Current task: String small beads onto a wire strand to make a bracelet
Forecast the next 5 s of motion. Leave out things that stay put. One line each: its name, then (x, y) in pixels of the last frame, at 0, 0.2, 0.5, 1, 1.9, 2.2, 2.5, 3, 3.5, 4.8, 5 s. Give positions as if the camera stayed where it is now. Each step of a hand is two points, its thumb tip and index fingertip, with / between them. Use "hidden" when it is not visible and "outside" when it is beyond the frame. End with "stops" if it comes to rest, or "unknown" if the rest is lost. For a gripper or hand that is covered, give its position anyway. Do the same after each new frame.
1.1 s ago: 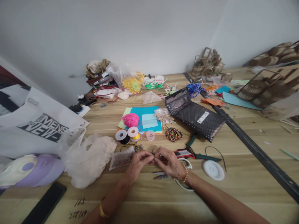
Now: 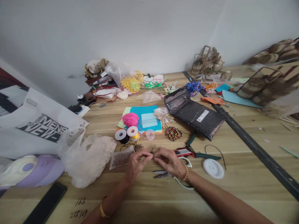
left hand: (153, 157)/(153, 159) (149, 154)/(149, 157) (141, 149)/(142, 149) (141, 152)/(145, 151) (145, 151)/(145, 151) (148, 152)/(147, 153) (150, 154)/(149, 154) (151, 154)/(150, 156) (152, 155)/(150, 156) (153, 156)/(153, 159) (154, 157)/(154, 159)
right hand: (155, 158)/(155, 161) (155, 157)/(155, 160) (155, 156)/(154, 159) (155, 157)/(154, 160) (158, 148)/(160, 151) (156, 154)/(158, 157) (156, 157)/(157, 160) stops

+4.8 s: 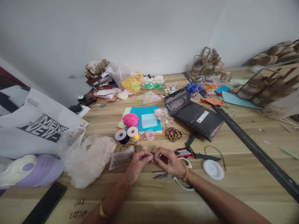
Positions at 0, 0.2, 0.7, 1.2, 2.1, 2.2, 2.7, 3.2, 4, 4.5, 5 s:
left hand: (153, 157)/(153, 159) (154, 158)/(154, 160) (153, 157)/(152, 163) (152, 157)/(152, 160) (153, 156)/(154, 158) (151, 155)/(154, 155) (153, 161)/(157, 161) (145, 153)/(148, 155) (147, 155)/(149, 156) (155, 157)/(156, 157) (159, 153)/(159, 154)
right hand: (155, 158)/(156, 162) (155, 159)/(156, 162) (156, 160)/(156, 162) (154, 160)/(153, 159) (154, 161)/(155, 160) (155, 158)/(156, 158) (158, 151)/(158, 154) (157, 153)/(154, 156) (158, 150)/(158, 154) (159, 150)/(158, 153) (160, 149)/(160, 153)

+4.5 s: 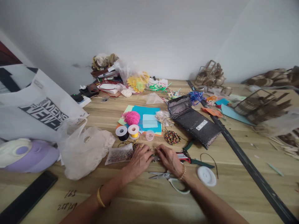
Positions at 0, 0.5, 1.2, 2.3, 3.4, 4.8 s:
left hand: (153, 157)/(154, 158) (157, 154)/(157, 154) (154, 154)/(154, 156) (151, 152)/(154, 151) (149, 149)/(152, 149) (139, 157)/(142, 158)

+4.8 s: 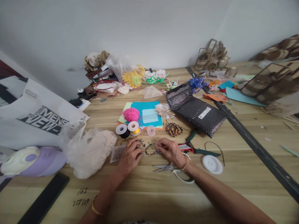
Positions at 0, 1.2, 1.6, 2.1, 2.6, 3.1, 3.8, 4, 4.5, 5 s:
left hand: (141, 152)/(144, 153) (143, 153)/(145, 155) (137, 154)/(139, 153) (138, 153)/(139, 154) (137, 154)/(139, 147) (140, 149)/(140, 144) (140, 148)/(142, 144) (140, 150)/(142, 147) (139, 147)/(142, 146) (151, 153)/(152, 152)
right hand: (157, 147)/(158, 149) (151, 154)/(152, 158) (152, 153)/(152, 156) (152, 153)/(151, 156) (152, 153)/(151, 157) (152, 153)/(152, 157) (152, 153)/(151, 157) (152, 153)/(152, 157) (153, 153)/(153, 157) (153, 154)/(154, 157)

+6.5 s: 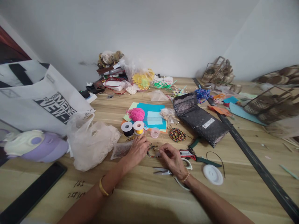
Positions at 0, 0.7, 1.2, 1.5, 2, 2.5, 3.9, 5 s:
beaded wire bracelet strand: (152, 154) (152, 154) (156, 152) (158, 150) (156, 152) stops
left hand: (149, 146)/(151, 148) (151, 144)/(151, 147) (153, 148)/(151, 147) (154, 151)/(152, 150) (155, 152)/(153, 150) (155, 153)/(154, 151) (155, 155)/(154, 153) (156, 156)/(154, 154)

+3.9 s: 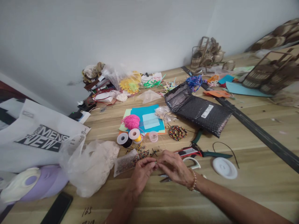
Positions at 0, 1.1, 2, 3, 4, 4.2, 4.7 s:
left hand: (156, 164)/(155, 161) (157, 165)/(155, 163) (154, 162)/(155, 165) (154, 163)/(156, 167) (154, 162)/(155, 166) (145, 157)/(146, 157) (146, 160)/(151, 160)

